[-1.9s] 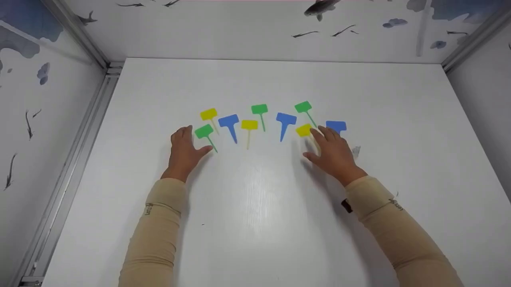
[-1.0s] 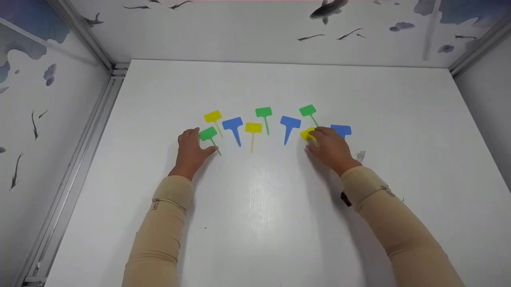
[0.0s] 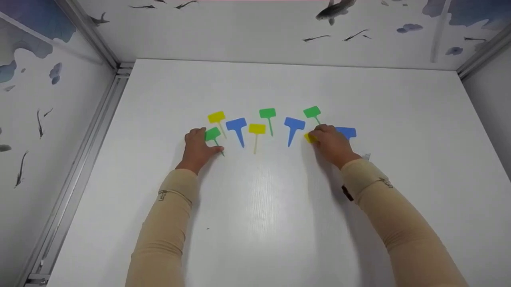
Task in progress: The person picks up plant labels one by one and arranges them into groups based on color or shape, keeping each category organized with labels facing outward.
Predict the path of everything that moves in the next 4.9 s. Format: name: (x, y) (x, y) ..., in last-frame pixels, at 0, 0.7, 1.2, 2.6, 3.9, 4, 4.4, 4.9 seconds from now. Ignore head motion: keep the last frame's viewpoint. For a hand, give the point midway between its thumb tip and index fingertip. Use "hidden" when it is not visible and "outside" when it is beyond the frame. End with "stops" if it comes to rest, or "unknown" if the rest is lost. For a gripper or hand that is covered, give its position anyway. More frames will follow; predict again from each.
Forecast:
left hand: (219, 139) (218, 140) (218, 141) (220, 138) (218, 137) (217, 137) (213, 139) (208, 141)

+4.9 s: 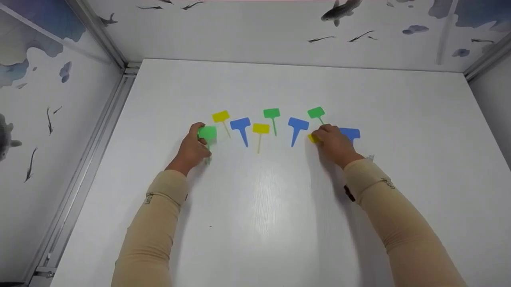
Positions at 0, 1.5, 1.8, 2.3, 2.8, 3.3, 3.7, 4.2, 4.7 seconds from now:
green plant label: (208, 133) (203, 153) (202, 154) stops
left hand: (212, 140) (206, 158) (205, 160) stops

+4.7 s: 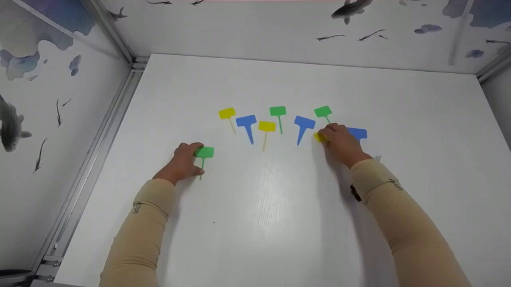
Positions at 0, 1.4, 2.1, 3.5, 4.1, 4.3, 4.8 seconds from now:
right hand: (325, 139) (325, 139) (325, 138) (318, 131) (309, 125) (304, 124) unknown

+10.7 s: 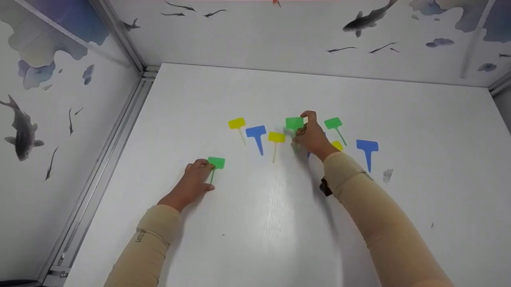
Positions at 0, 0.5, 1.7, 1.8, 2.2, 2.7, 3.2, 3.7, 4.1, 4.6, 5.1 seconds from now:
green plant label: (295, 124) (295, 130) (273, 150) (271, 151) (265, 154) (254, 158) (247, 161) (244, 162) (241, 161) (238, 160) (235, 160)
right hand: (300, 128) (301, 136) (280, 156) (278, 156) (272, 159) (262, 164) (255, 166) (251, 166) (249, 166) (246, 164) (244, 165)

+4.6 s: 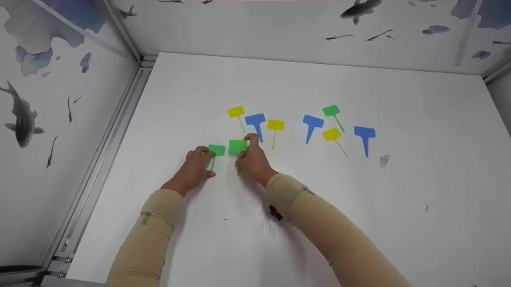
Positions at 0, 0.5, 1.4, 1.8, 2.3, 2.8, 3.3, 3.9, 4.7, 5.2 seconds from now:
left hand: (220, 163) (220, 163) (220, 164) (220, 163) (221, 163) (220, 163) (221, 163) (220, 162) (228, 161) (233, 164)

